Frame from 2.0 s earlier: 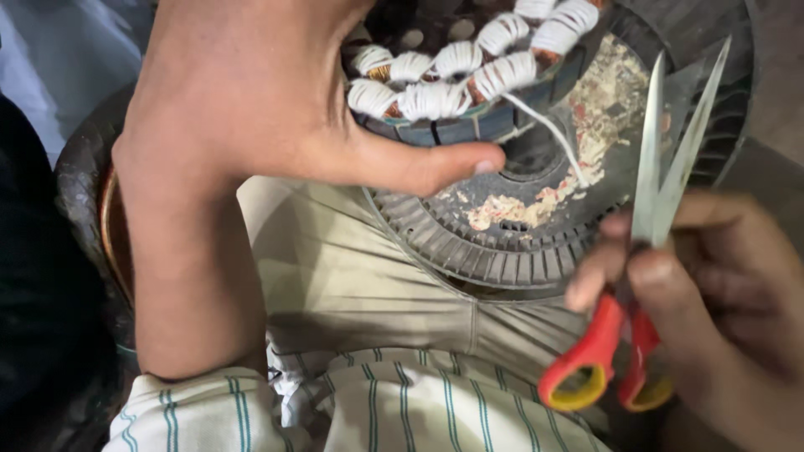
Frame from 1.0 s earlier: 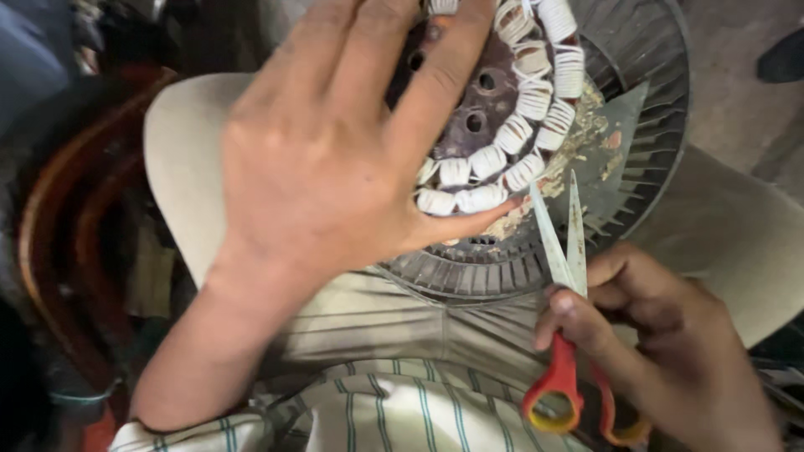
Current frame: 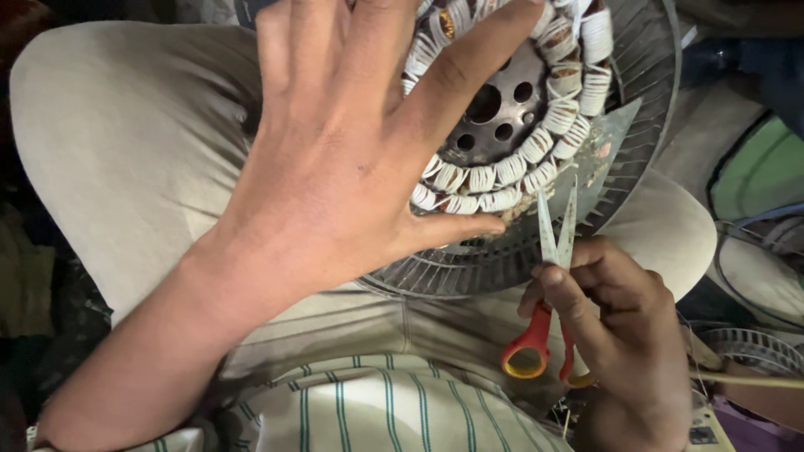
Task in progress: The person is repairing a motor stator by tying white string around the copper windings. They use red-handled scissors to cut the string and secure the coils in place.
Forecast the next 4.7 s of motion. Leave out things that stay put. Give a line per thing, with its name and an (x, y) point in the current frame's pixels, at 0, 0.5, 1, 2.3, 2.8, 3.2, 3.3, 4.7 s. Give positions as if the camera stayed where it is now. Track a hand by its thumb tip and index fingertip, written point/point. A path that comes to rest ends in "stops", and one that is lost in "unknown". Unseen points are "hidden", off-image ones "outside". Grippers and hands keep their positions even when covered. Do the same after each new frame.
motor stator with white-wrapped coils: (490, 103) (488, 104) (483, 94) (485, 83) (513, 70) (513, 70) (513, 70) (500, 63)
red-handled scissors: (554, 282) (550, 278) (551, 196) (587, 139) stops
white string: (501, 157) (501, 157) (501, 157) (492, 201) (497, 195) (497, 198) (497, 187) (498, 183)
left hand: (482, 232)/(518, 16) (482, 230)/(527, 100) (498, 212)/(505, 180) (469, 210)/(504, 198) (478, 276)/(498, 255) (474, 246)/(469, 217) (473, 239)/(470, 214) (470, 187)/(495, 151)
right hand: (552, 278)/(544, 276) (543, 277)/(542, 274) (561, 176)/(575, 173) (509, 245)/(527, 238) (552, 211)/(572, 203) (525, 167)/(544, 162) (530, 178)/(550, 176) (487, 245)/(497, 240)

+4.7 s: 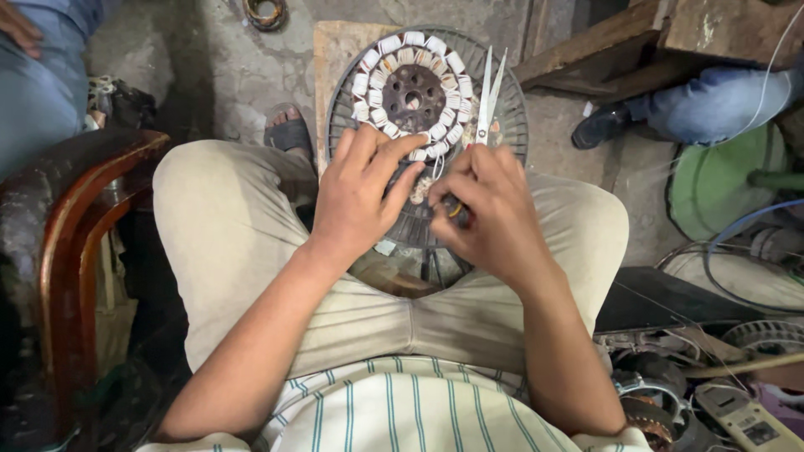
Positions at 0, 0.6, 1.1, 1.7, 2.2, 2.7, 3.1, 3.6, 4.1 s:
white string: (438, 168) (449, 176) hidden hidden (449, 188) (450, 193) (451, 196) hidden hidden
left hand: (419, 169)/(420, 137) (418, 169)/(419, 138) (410, 159)/(417, 138) (411, 159)/(417, 137) (414, 161)/(418, 138) (413, 159)/(416, 138) (414, 159)/(415, 136) (414, 159)/(416, 136) (441, 152)/(447, 142)
right hand: (443, 208)/(443, 195) (447, 205)/(459, 199) (444, 149)/(451, 143) (446, 153)/(454, 150) (460, 159)/(469, 156) (453, 152)/(463, 147) (450, 147)/(460, 127) (447, 156)/(459, 124) (452, 178)/(465, 169)

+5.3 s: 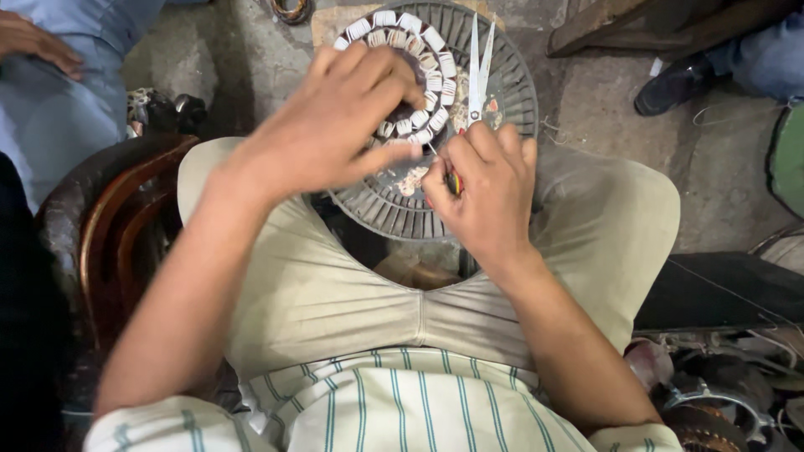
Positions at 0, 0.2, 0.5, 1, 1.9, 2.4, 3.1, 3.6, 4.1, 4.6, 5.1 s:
white string: (433, 149) (430, 150) (422, 147) (431, 133) (435, 139) (434, 138) (428, 145) (424, 143) (432, 130) (445, 171) (447, 176)
left hand: (417, 154)/(413, 102) (415, 160)/(411, 101) (413, 154)/(404, 109) (409, 148)/(406, 130) (411, 153)/(391, 140) (408, 152)/(395, 140) stops
right hand: (436, 166)/(448, 169) (433, 167)/(446, 171) (425, 156)/(437, 158) (439, 140)/(443, 129) (451, 153)/(452, 142) (447, 148)/(451, 138) (463, 171)/(465, 174) (421, 187)/(432, 179) (439, 140)/(434, 122) (453, 146)/(449, 134) (439, 138)/(438, 128)

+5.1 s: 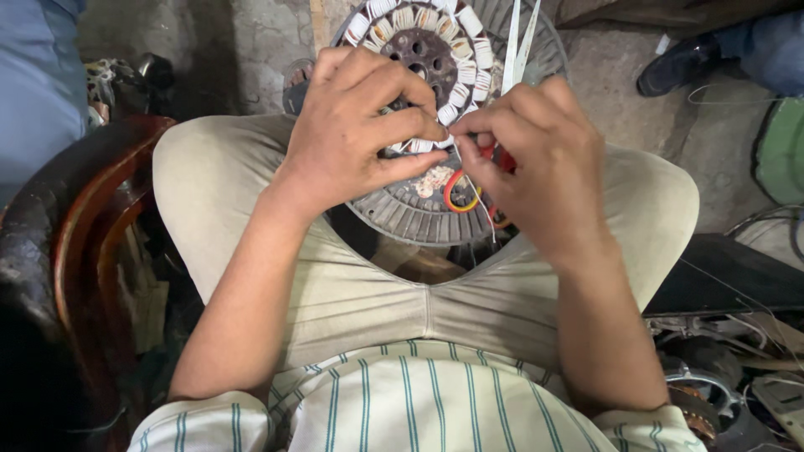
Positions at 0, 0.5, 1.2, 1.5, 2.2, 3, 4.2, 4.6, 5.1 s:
white string: (474, 186) (454, 147) (462, 159) (468, 145) (485, 176) (457, 153) (519, 198) (458, 146) (453, 144)
left hand: (430, 155)/(421, 139) (427, 157)/(419, 139) (437, 161)/(428, 139) (436, 160)/(426, 137) (438, 158)/(426, 137) (431, 162)/(415, 121) stops
right hand: (462, 140)/(465, 132) (460, 161)/(469, 152) (471, 167)/(492, 155) (451, 156)/(498, 123) (527, 166)/(532, 150) (466, 148)/(481, 98) (489, 189)/(500, 181) (459, 139)/(473, 134) (451, 143)/(465, 142)

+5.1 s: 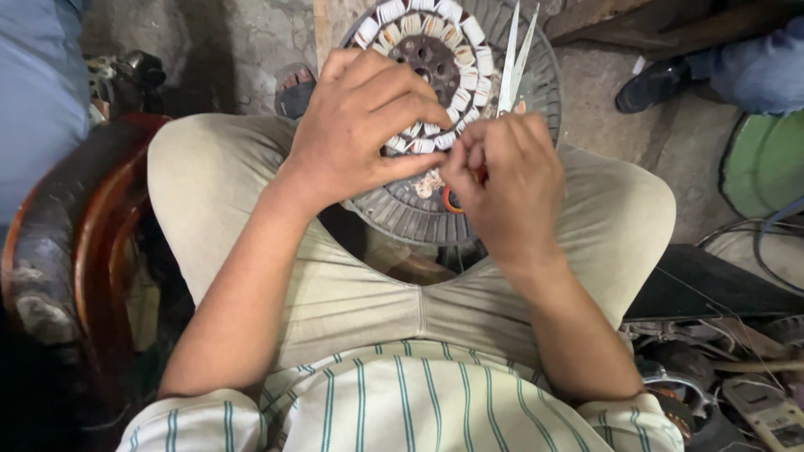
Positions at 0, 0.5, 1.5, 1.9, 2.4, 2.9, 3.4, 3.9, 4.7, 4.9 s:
white string: (460, 146) (477, 159) (455, 154) (466, 163) (464, 186) (467, 189) (469, 192) stops
left hand: (434, 154)/(433, 123) (438, 157)/(436, 123) (444, 161)/(439, 122) (438, 160)/(438, 127) (428, 157)/(428, 113) (438, 160)/(435, 111) (447, 160)/(449, 112) stops
right hand: (457, 144)/(473, 143) (456, 145)/(475, 111) (453, 163)/(484, 90) (487, 164)/(506, 118) (477, 295)/(452, 242) (478, 148)/(488, 132) (470, 155)/(469, 133) (479, 151)/(488, 135) (480, 153)/(500, 115) (469, 150)/(499, 101)

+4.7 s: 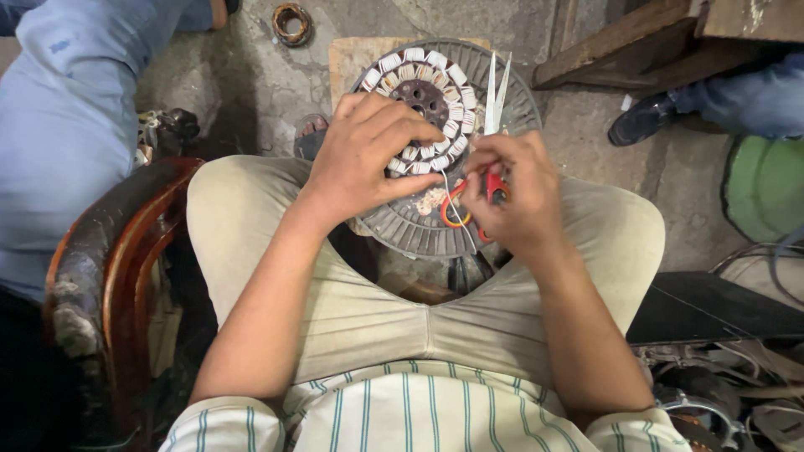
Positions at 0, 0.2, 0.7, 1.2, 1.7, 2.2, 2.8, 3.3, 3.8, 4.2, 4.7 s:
white string: (454, 207) (454, 209) (457, 207) (454, 205) (448, 208) (443, 211) (445, 209) (444, 209) (432, 179) (447, 210) (448, 209)
right hand: (465, 173)/(476, 138) (455, 170)/(475, 127) (447, 174)/(454, 122) (451, 185)/(452, 144) (452, 164)/(466, 106) (450, 167)/(462, 96) (459, 180)/(500, 103) (448, 159)/(487, 87) (447, 168)/(480, 103) (450, 163)/(485, 108) (447, 161)/(490, 100)

